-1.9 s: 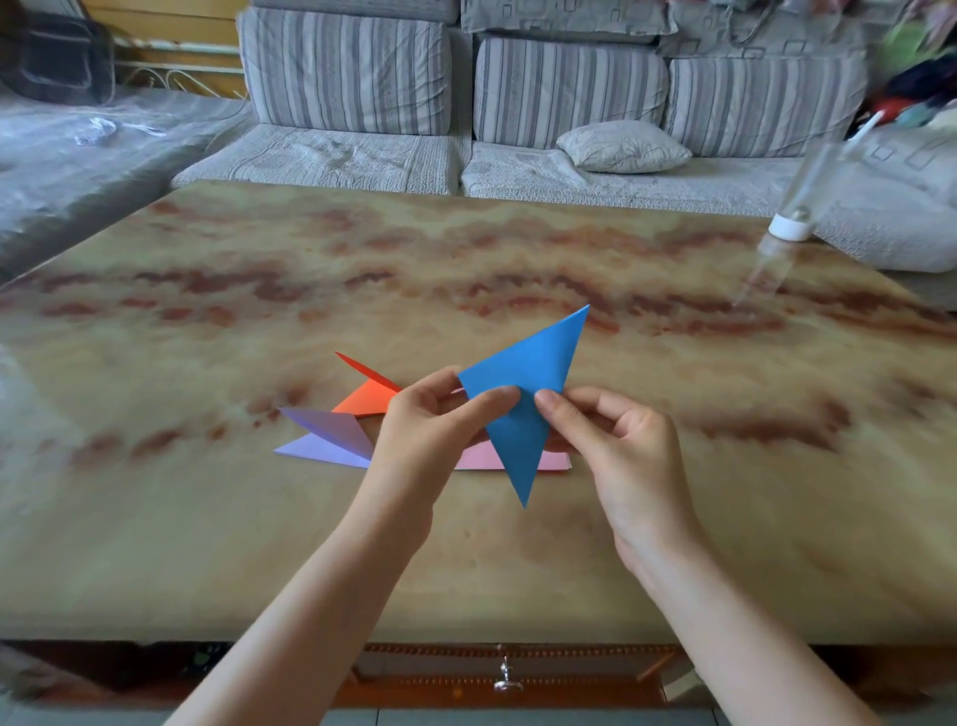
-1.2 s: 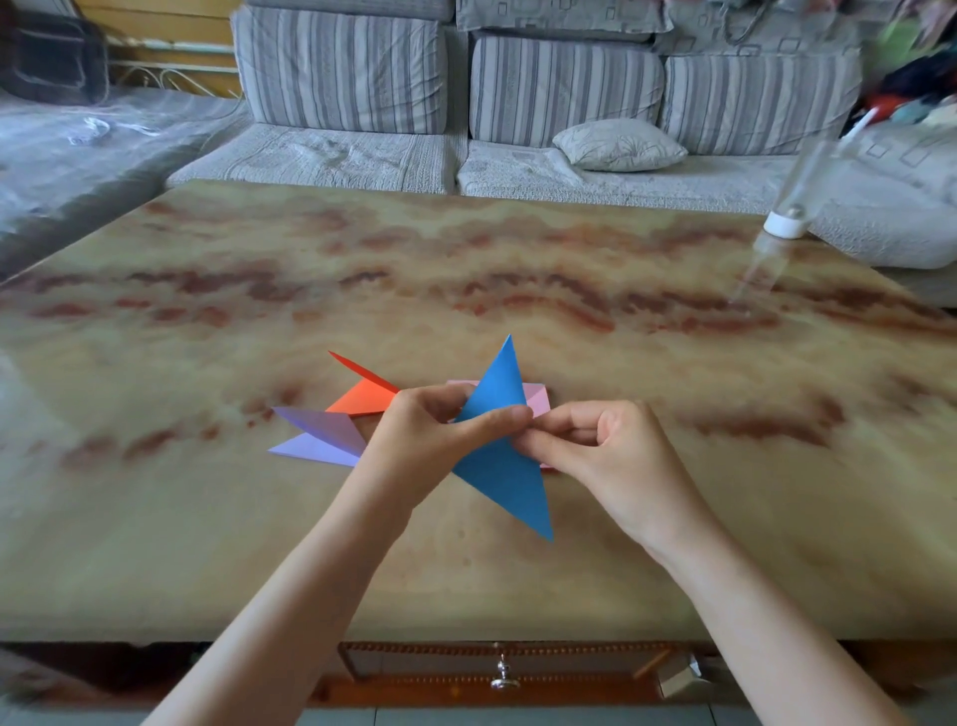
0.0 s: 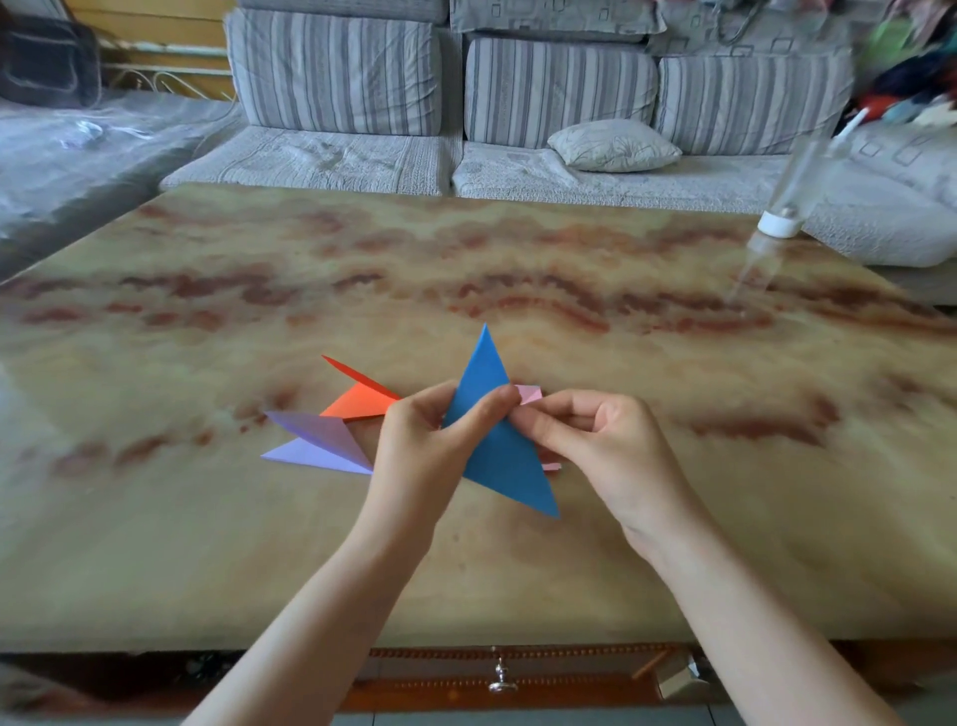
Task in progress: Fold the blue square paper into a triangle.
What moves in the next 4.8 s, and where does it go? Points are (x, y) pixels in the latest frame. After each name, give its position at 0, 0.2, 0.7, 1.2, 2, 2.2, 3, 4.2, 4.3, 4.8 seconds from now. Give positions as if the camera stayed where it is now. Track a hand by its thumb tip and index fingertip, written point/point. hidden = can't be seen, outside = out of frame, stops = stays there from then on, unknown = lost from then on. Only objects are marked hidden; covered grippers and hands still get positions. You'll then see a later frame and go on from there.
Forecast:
blue origami paper: (496, 434) (495, 439) (486, 447) (488, 450) (500, 424) (507, 400) (517, 425) (551, 411) (551, 412) (546, 435)
left hand: (514, 387)/(509, 417) (513, 385)/(502, 413) (484, 360)/(496, 367) (436, 335)/(448, 334) (494, 400)/(508, 392) (491, 399)/(512, 399) (490, 377)/(493, 363) (494, 380)/(500, 378) (493, 379)/(498, 380) (524, 409)/(527, 407)
right hand: (512, 407)/(508, 419) (511, 415)/(510, 428) (503, 425)/(506, 436) (507, 437)/(511, 445) (520, 431)/(516, 425) (537, 416)/(531, 422) (534, 405)/(533, 392) (549, 389)/(544, 389) (553, 386)/(547, 386) (538, 409)/(536, 409)

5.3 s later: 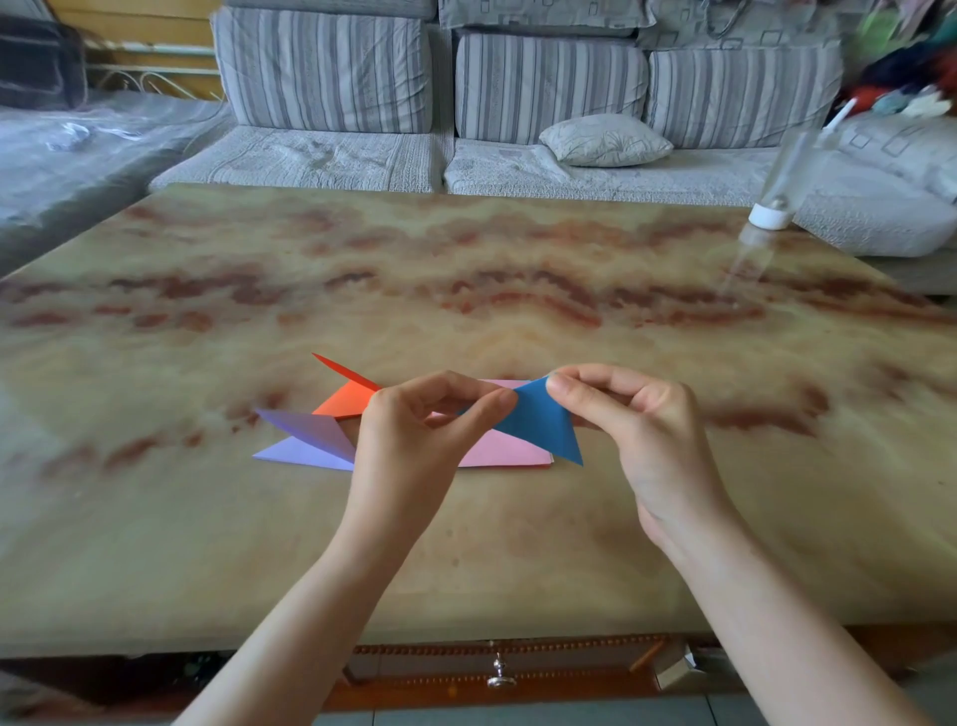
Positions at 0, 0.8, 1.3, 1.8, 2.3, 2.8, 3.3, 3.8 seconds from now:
blue origami paper: (538, 421) (527, 432) (506, 456) (474, 429) (424, 401) (467, 428) (341, 434) (331, 429)
pink origami paper: (496, 446) (496, 446) (496, 446) (496, 446) (496, 446) (496, 446) (496, 446) (470, 425)
left hand: (514, 395)/(513, 405) (505, 388)/(514, 389) (506, 395)/(508, 413) (468, 367)/(470, 384) (404, 342)/(411, 367) (457, 368)/(458, 394) (338, 384)/(339, 395) (322, 371)/(308, 391)
right hand: (554, 381)/(546, 384) (536, 399)/(533, 411) (509, 419)/(501, 427) (516, 438)/(506, 443) (552, 439)/(540, 447) (507, 439)/(503, 447) (537, 425)/(533, 438) (496, 477)/(488, 430)

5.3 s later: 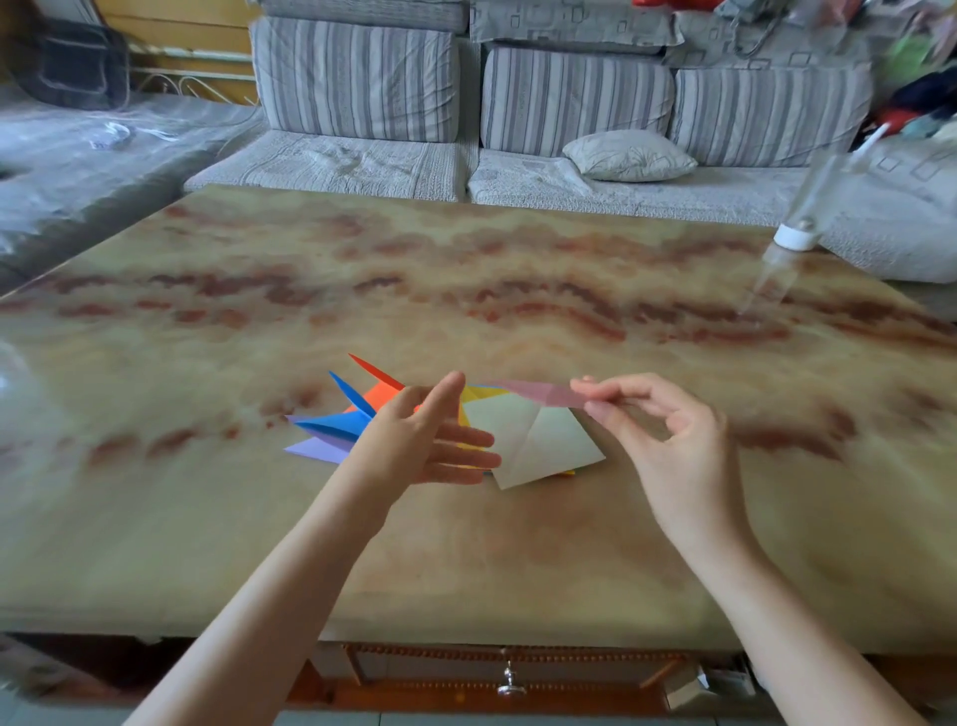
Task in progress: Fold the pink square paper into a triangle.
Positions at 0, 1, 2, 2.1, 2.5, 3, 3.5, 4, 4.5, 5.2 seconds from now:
pink origami paper: (544, 394) (544, 433) (536, 452) (534, 447) (531, 422) (538, 425) (543, 438) (519, 444) (485, 412) (514, 453)
left hand: (465, 374)/(474, 400) (534, 425)/(532, 391) (534, 405)/(539, 424) (533, 399)/(532, 425) (516, 382)/(526, 403) (540, 413)/(531, 401) (543, 436)/(526, 422) (525, 402)/(523, 416) (498, 373)/(493, 389) (521, 384)/(522, 401)
right hand: (587, 405)/(588, 407) (572, 413)/(577, 416) (557, 422)/(554, 431) (561, 414)/(559, 420) (536, 435)/(531, 442) (545, 434)/(537, 439) (554, 429)/(546, 436) (541, 448)/(539, 455) (564, 426)/(547, 440) (538, 434)/(534, 442)

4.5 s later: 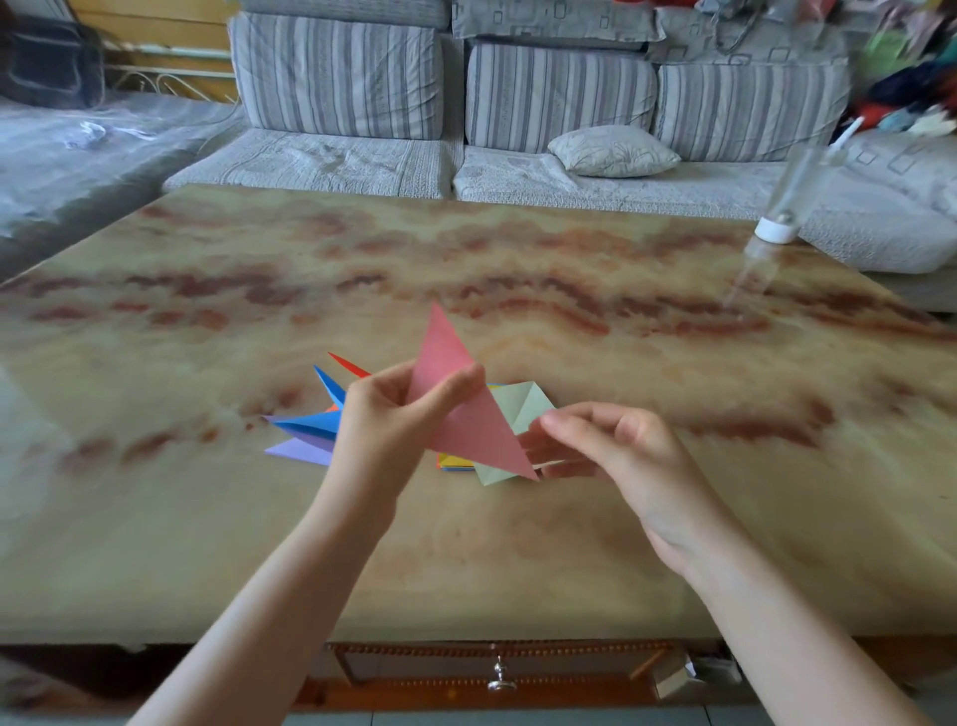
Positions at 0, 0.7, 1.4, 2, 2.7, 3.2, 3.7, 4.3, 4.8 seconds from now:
pink origami paper: (461, 407) (487, 448) (503, 452) (523, 424) (540, 428) (547, 435) (553, 437) (528, 423) (549, 432)
left hand: (476, 368)/(472, 385) (499, 379)/(501, 396) (432, 332)/(432, 339) (504, 415)/(505, 394) (498, 382)/(525, 388) (508, 400)/(512, 381) (503, 391)/(509, 379) (510, 393)/(504, 369) (520, 400)/(515, 381)
right hand: (543, 420)/(527, 434) (517, 428)/(513, 436) (528, 436)/(524, 443) (558, 422)/(535, 406) (549, 410)/(553, 400) (542, 412)/(533, 408) (542, 415)/(543, 397) (542, 419)/(561, 409) (546, 410)/(549, 408)

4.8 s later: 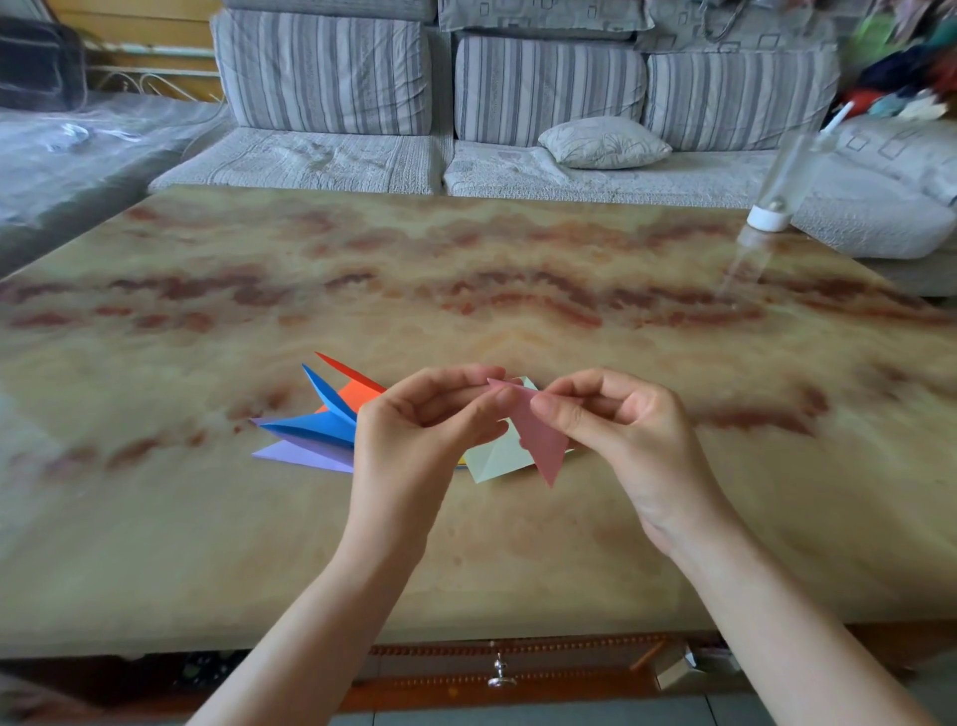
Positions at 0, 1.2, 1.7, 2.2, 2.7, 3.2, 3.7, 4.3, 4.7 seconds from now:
pink origami paper: (540, 428) (535, 413) (539, 423) (535, 425) (537, 425) (534, 428) (526, 424) (523, 423) (513, 449)
left hand: (510, 395)/(504, 376) (484, 376)/(483, 394) (513, 381)/(510, 378) (524, 405)/(525, 404) (526, 405)/(528, 406) (520, 409)/(527, 408) (508, 404)/(512, 411) (504, 404)/(505, 420) (519, 401)/(521, 414)
right hand: (535, 405)/(539, 403) (546, 393)/(536, 390) (545, 398)/(543, 403) (538, 400)/(536, 396) (550, 391)/(537, 393) (551, 389)/(546, 395) (544, 405)/(538, 411) (548, 419)/(540, 430) (532, 436)/(526, 449)

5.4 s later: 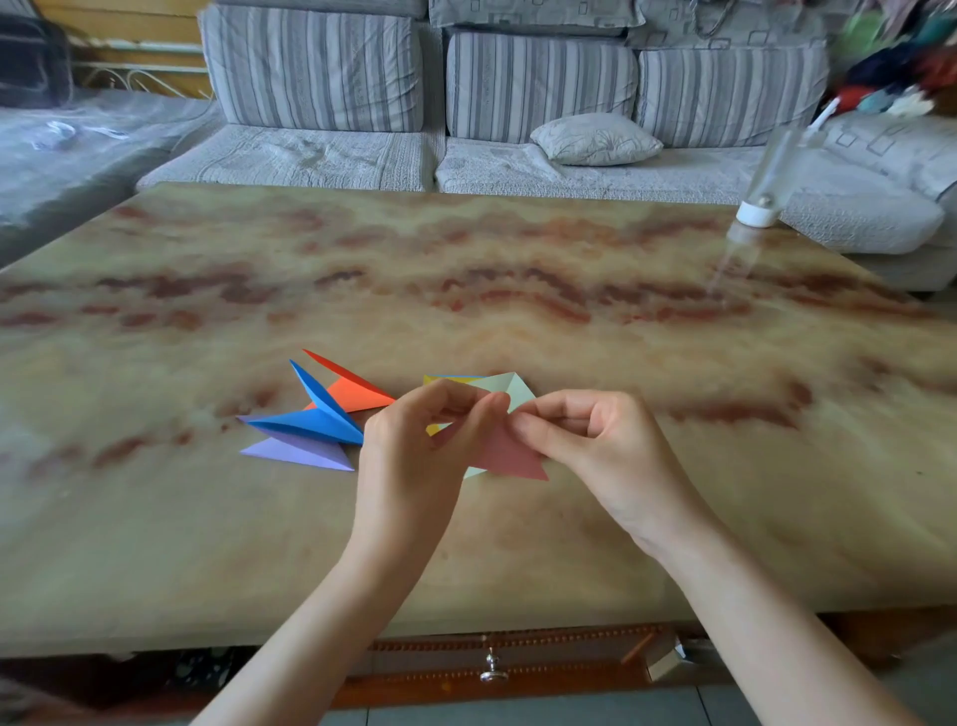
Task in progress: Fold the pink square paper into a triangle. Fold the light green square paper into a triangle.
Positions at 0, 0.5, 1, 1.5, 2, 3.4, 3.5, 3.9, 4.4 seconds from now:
pink origami paper: (502, 452) (486, 440) (456, 409) (505, 455) (464, 429) (359, 426) (347, 429) (334, 426) (334, 426)
light green origami paper: (513, 392) (513, 392) (513, 392) (513, 392) (513, 392) (513, 392) (475, 423) (465, 415) (485, 358)
left hand: (501, 398)/(505, 412) (479, 384)/(488, 399) (437, 354)/(448, 375) (502, 401)/(508, 418) (447, 370)/(454, 395) (320, 421)/(335, 414) (306, 431)/(316, 427) (308, 368)/(303, 374) (422, 356)/(485, 422)
right hand: (514, 421)/(502, 427) (520, 436)/(508, 442) (536, 455)/(526, 467) (511, 420)/(509, 428) (515, 441)/(513, 454) (502, 435)/(502, 409) (487, 469)/(489, 422) (489, 458)/(487, 450) (551, 375)/(542, 371)

